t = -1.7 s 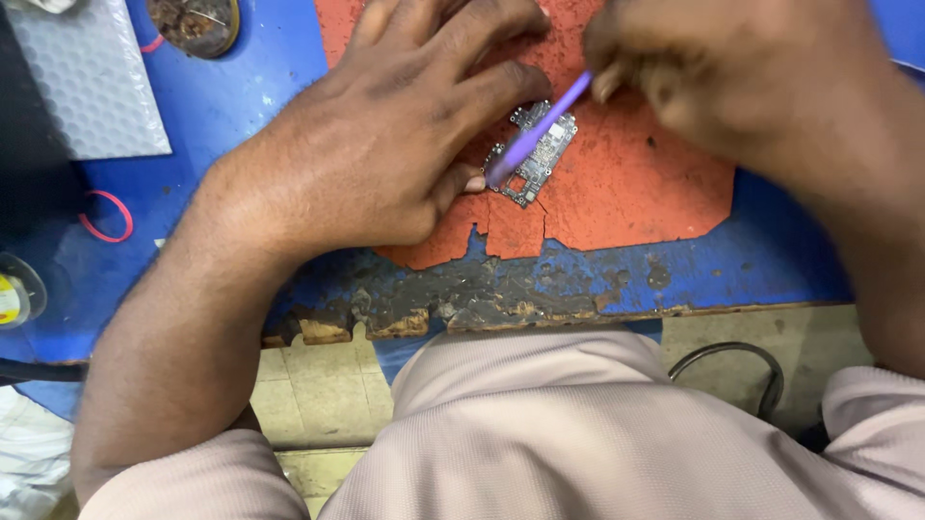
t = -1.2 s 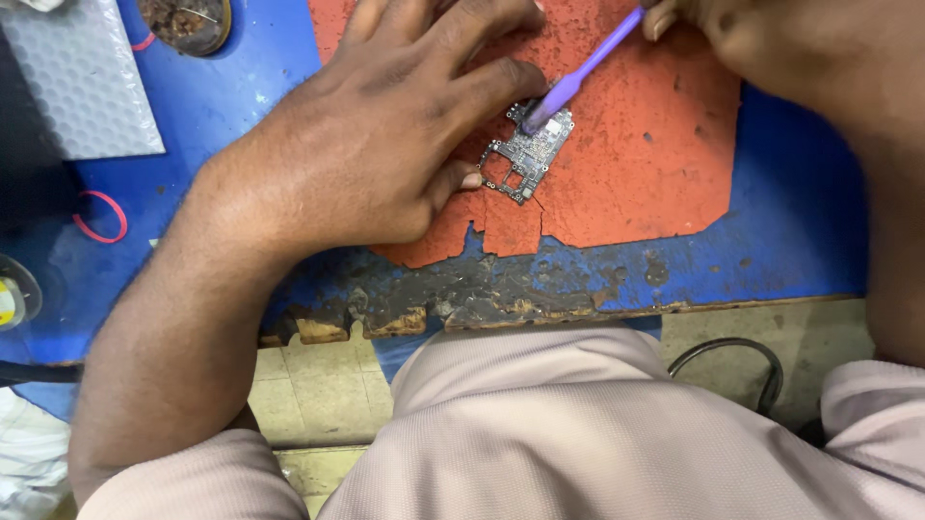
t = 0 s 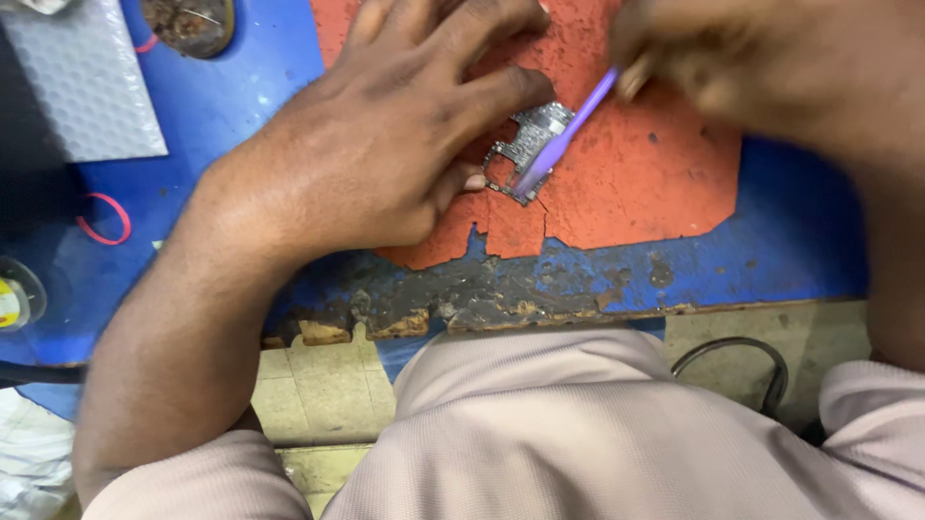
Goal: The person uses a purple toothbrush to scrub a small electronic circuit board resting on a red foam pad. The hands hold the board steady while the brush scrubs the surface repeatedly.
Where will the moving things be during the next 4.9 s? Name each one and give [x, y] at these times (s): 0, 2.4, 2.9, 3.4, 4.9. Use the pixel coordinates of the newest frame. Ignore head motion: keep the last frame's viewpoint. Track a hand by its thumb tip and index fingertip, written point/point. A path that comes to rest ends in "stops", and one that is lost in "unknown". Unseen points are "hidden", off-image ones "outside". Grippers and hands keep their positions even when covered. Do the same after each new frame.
purple toothbrush: [575, 124] [562, 96] [598, 62] [569, 123] [567, 137]
right hand: [662, 47]/[624, 39] [671, 27]/[644, 45] [665, 43]/[626, 43] [651, 49]/[610, 56] [677, 74]/[645, 73]

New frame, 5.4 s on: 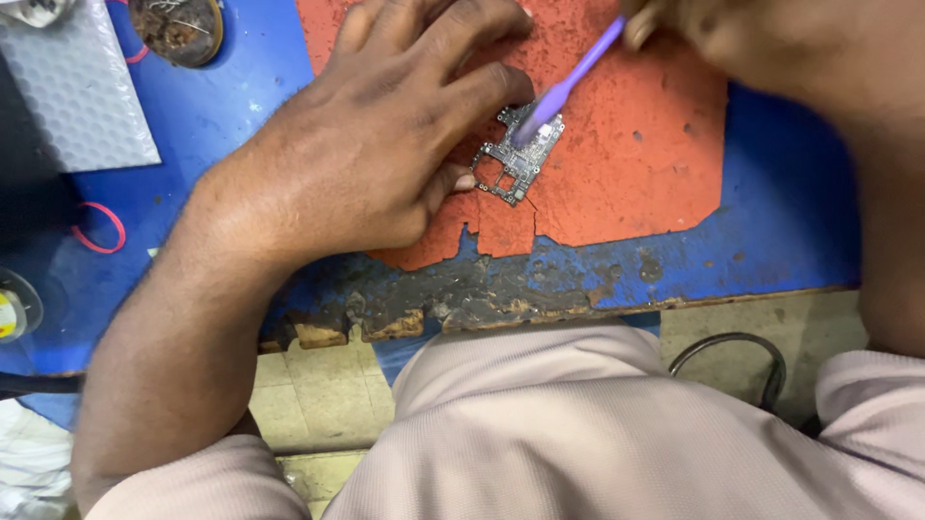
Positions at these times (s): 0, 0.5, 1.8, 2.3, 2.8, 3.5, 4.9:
purple toothbrush: [577, 74] [531, 131] [537, 110] [558, 90] [541, 113] [537, 138] [596, 79]
right hand: [635, 41]/[604, 37] [623, 77]/[602, 68] [628, 72]/[605, 75] [637, 56]/[609, 51] [641, 77]/[615, 77] [644, 74]/[591, 62] [649, 61]/[602, 57]

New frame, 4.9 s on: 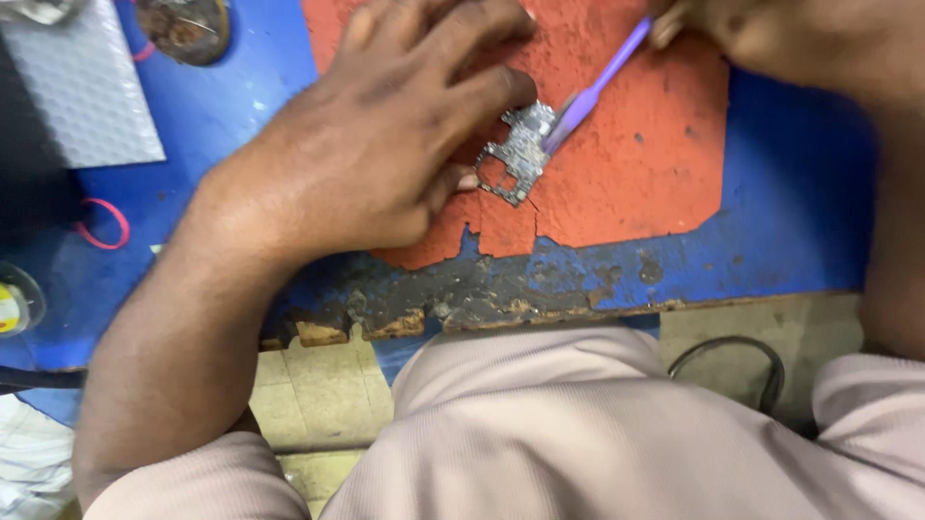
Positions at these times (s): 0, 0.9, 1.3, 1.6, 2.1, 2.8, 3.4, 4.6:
purple toothbrush: [603, 79] [543, 114] [563, 91] [581, 69] [535, 128] [530, 143] hidden [580, 73]
left hand: [469, 180]/[526, 97] [468, 169]/[531, 77] [464, 162]/[527, 80] [465, 170]/[524, 84] [470, 164]/[533, 85] [461, 177]/[508, 101] [461, 165]/[508, 101] [454, 167]/[505, 108]
right hand: [656, 63]/[608, 58] [627, 62]/[600, 58] unknown

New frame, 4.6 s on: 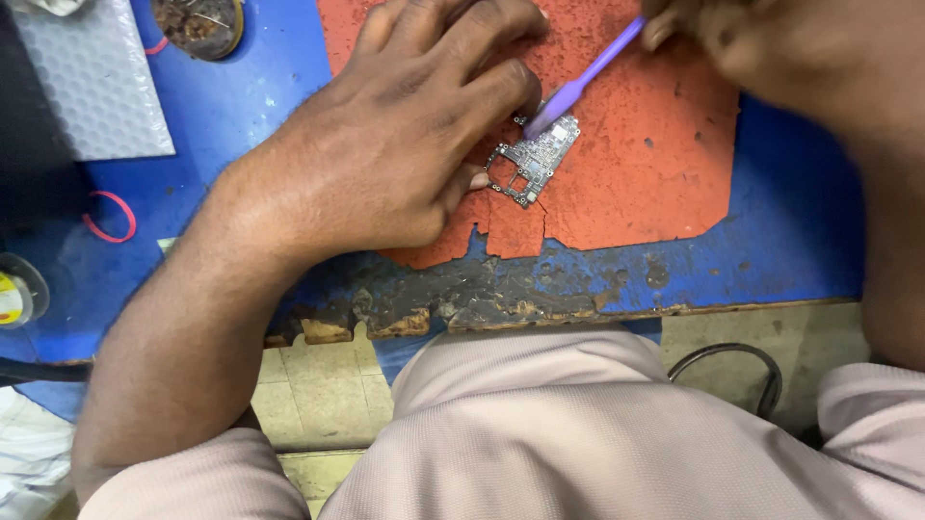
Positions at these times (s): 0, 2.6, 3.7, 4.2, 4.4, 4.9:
purple toothbrush: [591, 72] [561, 106] [555, 138] [598, 104] [576, 136] [599, 78]
right hand: [679, 31]/[642, 30] [663, 74]/[633, 69] [653, 61]/[611, 66] [672, 39]/[635, 51] [656, 60]/[632, 68] [657, 40]/[628, 43]

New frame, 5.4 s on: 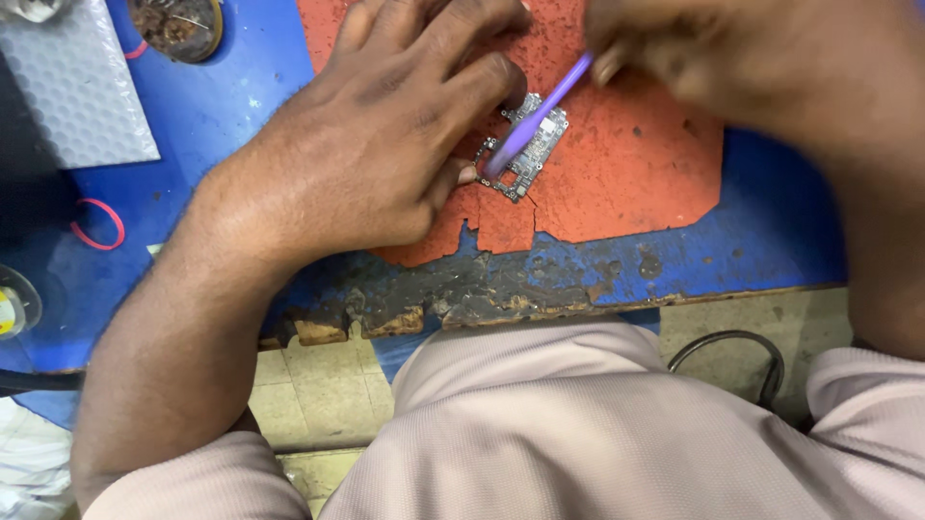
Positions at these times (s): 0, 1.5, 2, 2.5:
purple toothbrush: [545, 108] hidden [545, 115] [560, 82]

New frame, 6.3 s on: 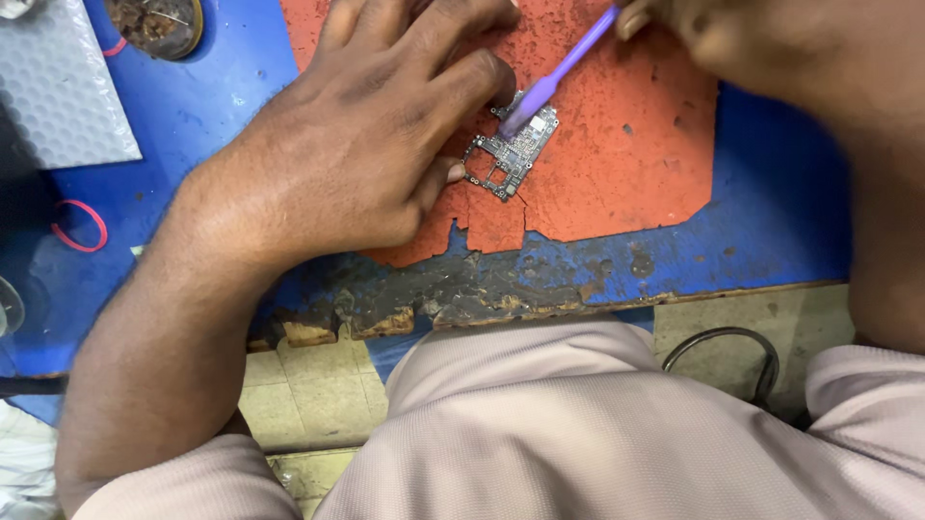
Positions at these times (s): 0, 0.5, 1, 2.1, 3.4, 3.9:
purple toothbrush: [567, 65] [523, 125] [558, 79] [534, 127] [544, 139] hidden
right hand: [640, 23]/[609, 31] [627, 46]/[585, 44] [632, 37]/[610, 30] [632, 59]/[595, 52] [637, 77]/[598, 69] unknown

